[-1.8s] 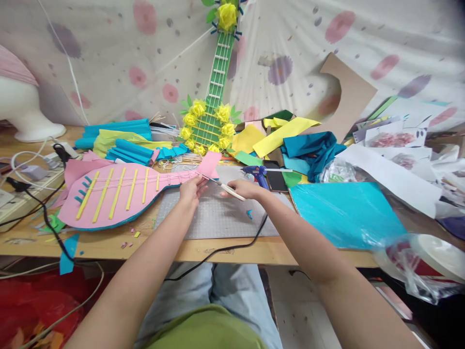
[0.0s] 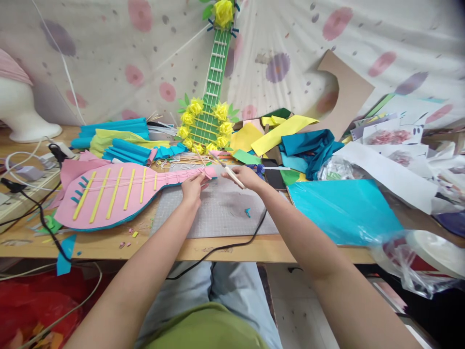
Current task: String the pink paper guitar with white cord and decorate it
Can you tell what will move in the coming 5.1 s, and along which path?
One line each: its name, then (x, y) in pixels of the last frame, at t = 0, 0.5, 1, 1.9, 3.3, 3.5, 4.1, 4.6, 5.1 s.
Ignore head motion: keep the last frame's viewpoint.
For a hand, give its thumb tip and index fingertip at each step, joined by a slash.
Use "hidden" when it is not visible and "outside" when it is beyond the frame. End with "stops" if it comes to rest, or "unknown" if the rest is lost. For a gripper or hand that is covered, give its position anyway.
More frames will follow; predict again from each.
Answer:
white-handled scissors: (231, 174) (224, 164) (226, 165) (231, 180) (228, 175) stops
blue hot glue gun: (258, 171) (258, 171) (258, 171) (258, 171) (228, 187) stops
small pink paper sheet: (211, 172) (195, 144) (192, 153) hidden hidden hidden hidden hidden hidden
narrow pink paper strip: (203, 175) (195, 177) hidden hidden (201, 187) stops
left hand: (205, 173)/(206, 173) (196, 174)/(196, 175) (188, 153)/(187, 151) (169, 140)/(171, 143) (203, 182)/(202, 184) stops
right hand: (220, 173)/(229, 180) (217, 163)/(224, 156) (219, 167)/(222, 154) (229, 182)/(236, 177) (225, 193)/(226, 189) stops

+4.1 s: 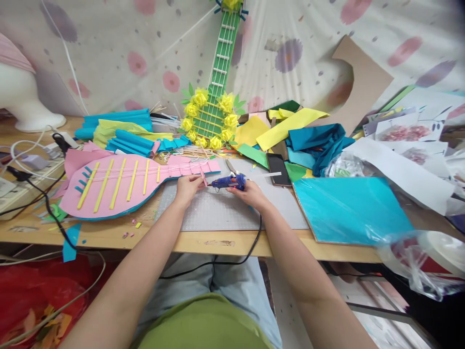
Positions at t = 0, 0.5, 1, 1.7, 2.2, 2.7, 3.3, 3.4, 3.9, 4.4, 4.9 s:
blue hot glue gun: (231, 182) (231, 181) (231, 181) (232, 180) (232, 178) (234, 176) (233, 178) (233, 179) (234, 181) (254, 168) (259, 167)
left hand: (207, 176)/(207, 179) (207, 176)/(207, 178) (208, 176)/(207, 179) (212, 177)/(210, 179) (213, 180)/(211, 181) (215, 182)/(212, 182) (214, 180)/(211, 181) (213, 180)/(211, 181) (213, 179)/(210, 180) (210, 176)/(207, 178) (208, 174)/(207, 176)
right hand: (228, 189)/(228, 184) (229, 188)/(228, 183) (228, 189)/(228, 184) (229, 187)/(229, 183) (229, 185)/(229, 182) (230, 182)/(230, 178) (230, 185)/(229, 183) (230, 185)/(229, 182) (229, 188)/(229, 185) (249, 173)/(250, 177) (253, 168)/(255, 173)

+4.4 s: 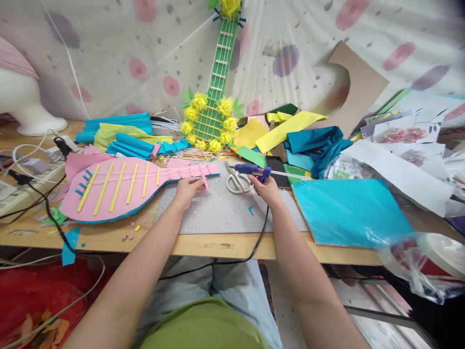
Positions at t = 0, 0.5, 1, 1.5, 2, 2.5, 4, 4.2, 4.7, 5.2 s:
left hand: (209, 179)/(206, 180) (207, 177)/(206, 179) (205, 174)/(203, 179) (205, 174)/(203, 178) (208, 175)/(203, 179) (198, 169)/(195, 178) (204, 176)/(202, 187) (207, 175)/(207, 182) (201, 170)/(206, 182) (200, 171)/(206, 181)
right hand: (247, 175)/(249, 180) (252, 171)/(254, 176) (250, 171)/(255, 173) (251, 174)/(262, 172) (209, 186)/(211, 186) (211, 185)/(209, 190) (211, 184)/(214, 191) (211, 186)/(214, 193) stops

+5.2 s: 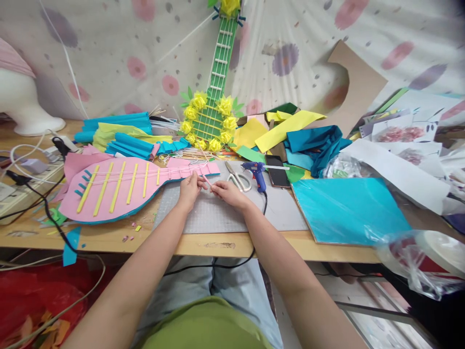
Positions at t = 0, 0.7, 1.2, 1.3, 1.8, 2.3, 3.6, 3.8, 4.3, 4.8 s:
white-handled scissors: (236, 177) (232, 177) (235, 179) (236, 179) (223, 188) (221, 187) (230, 188) stops
left hand: (200, 170)/(206, 181) (208, 177)/(208, 185) (208, 179)/(212, 178) stops
right hand: (211, 186)/(212, 194) (235, 182)/(239, 176) (235, 183)/(238, 181) (237, 185)/(241, 180) (216, 196)/(224, 184) (216, 194)/(225, 186) (224, 191)/(232, 187) stops

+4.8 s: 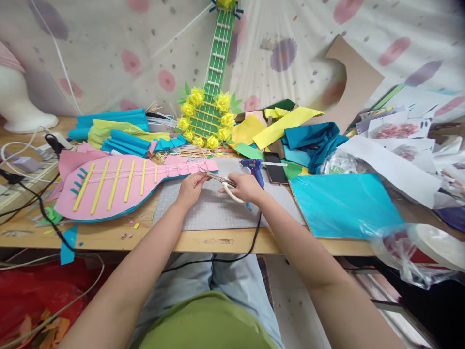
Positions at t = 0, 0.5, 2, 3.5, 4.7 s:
white-handled scissors: (225, 184) (228, 185) (227, 185) (224, 173) (226, 186)
right hand: (220, 189)/(230, 186) (221, 189)/(230, 185) (221, 191)/(230, 187) (211, 181)/(221, 176) (221, 192)/(229, 188)

